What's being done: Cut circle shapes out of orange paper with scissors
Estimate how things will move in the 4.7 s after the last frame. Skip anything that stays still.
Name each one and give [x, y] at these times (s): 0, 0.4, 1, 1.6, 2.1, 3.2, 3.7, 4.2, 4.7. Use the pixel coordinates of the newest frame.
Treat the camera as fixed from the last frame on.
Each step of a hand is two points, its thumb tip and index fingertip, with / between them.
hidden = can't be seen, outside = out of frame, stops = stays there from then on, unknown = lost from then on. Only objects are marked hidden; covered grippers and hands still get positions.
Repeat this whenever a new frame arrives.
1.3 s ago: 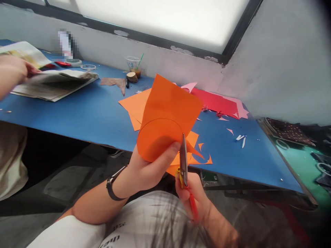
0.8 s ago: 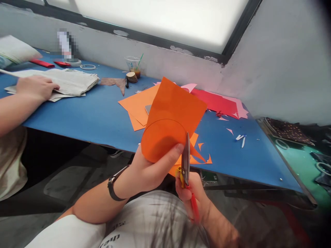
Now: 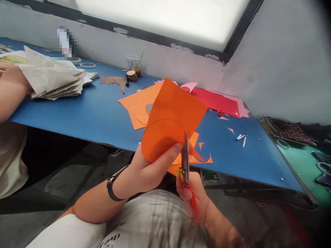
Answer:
left hand: [183, 149]/[189, 149] [180, 153]/[189, 146] [179, 149]/[189, 147] [163, 141]/[189, 146] [183, 150]/[187, 147] [181, 151]/[186, 148] [182, 150]/[192, 148] [184, 148]/[193, 151] [180, 149]/[187, 148]
right hand: [179, 194]/[184, 193] [178, 192]/[185, 193] [176, 190]/[186, 192] [178, 190]/[187, 192] [180, 191]/[184, 192] [179, 187]/[184, 192] [176, 187]/[185, 191] [176, 189]/[185, 191] [181, 192]/[184, 192]

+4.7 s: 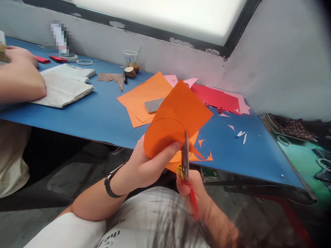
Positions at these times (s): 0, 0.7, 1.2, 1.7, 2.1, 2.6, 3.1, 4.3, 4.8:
left hand: [179, 147]/[186, 145] [178, 144]/[184, 144] [179, 148]/[186, 145] [179, 148]/[189, 145] [178, 145]/[191, 144] [177, 145]/[189, 147] [175, 145]/[190, 145] [178, 142]/[182, 144] [180, 149]/[180, 151]
right hand: [180, 190]/[184, 189] [178, 191]/[181, 189] [176, 188]/[181, 188] [178, 191]/[180, 190] [181, 197]/[181, 189] [177, 195]/[183, 191] [177, 193]/[184, 189] [179, 191]/[185, 190] [174, 189]/[184, 190]

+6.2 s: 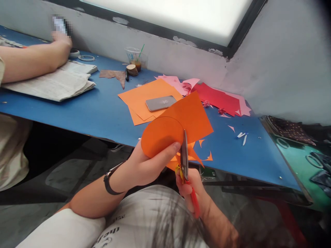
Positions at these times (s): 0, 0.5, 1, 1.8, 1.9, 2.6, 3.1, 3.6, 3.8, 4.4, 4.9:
left hand: [180, 145]/[187, 149] [182, 144]/[186, 151] [181, 144]/[187, 152] [177, 148]/[185, 150] [178, 146]/[186, 150] [181, 137]/[186, 144] [183, 141]/[189, 147] [184, 142]/[191, 149] [183, 142]/[190, 148] [184, 144]/[189, 148] [184, 141]/[189, 148]

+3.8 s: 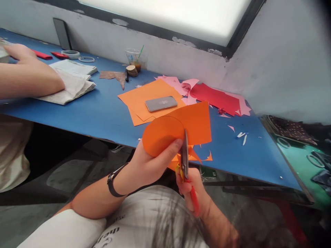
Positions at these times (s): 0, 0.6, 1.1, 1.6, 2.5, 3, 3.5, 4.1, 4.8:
left hand: [183, 142]/[189, 148] [183, 144]/[188, 148] [183, 141]/[188, 148] [181, 141]/[181, 148] [185, 142]/[185, 154] [186, 142]/[181, 153] [184, 143]/[179, 152] [186, 144]/[183, 155] [187, 142]/[181, 156]
right hand: [180, 190]/[183, 189] [180, 191]/[183, 189] [182, 192]/[184, 189] [179, 188]/[184, 188] [179, 188]/[183, 189] [177, 184]/[184, 186] [176, 186]/[184, 187] [182, 186]/[180, 185] [180, 185]/[182, 185]

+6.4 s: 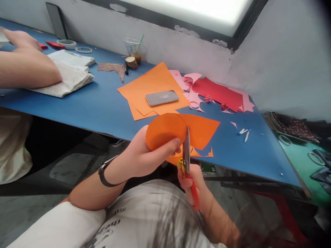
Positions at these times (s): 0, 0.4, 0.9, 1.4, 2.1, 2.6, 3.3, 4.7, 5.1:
left hand: [184, 141]/[180, 150] [184, 146]/[182, 150] [183, 142]/[176, 150] [183, 142]/[177, 149] [182, 143]/[175, 150] [183, 144]/[176, 152] [184, 144]/[174, 149] [183, 148]/[173, 153] [180, 147]/[173, 153]
right hand: [181, 180]/[184, 180] [182, 178]/[182, 179] [180, 176]/[183, 180] [178, 177]/[182, 180] [182, 180]/[183, 181] [184, 182]/[182, 181] [175, 175]/[182, 180] [179, 180]/[183, 182] [182, 183]/[183, 183]

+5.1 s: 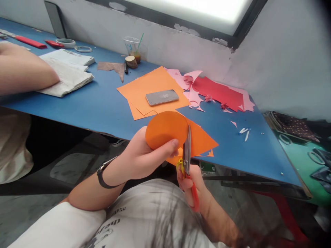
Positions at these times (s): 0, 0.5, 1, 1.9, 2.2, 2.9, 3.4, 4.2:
left hand: [180, 147]/[173, 153] [183, 142]/[176, 158] [183, 143]/[171, 156] [181, 139]/[176, 148] [182, 137]/[173, 151] [185, 144]/[173, 151] [184, 138]/[173, 151] [181, 141]/[174, 154]

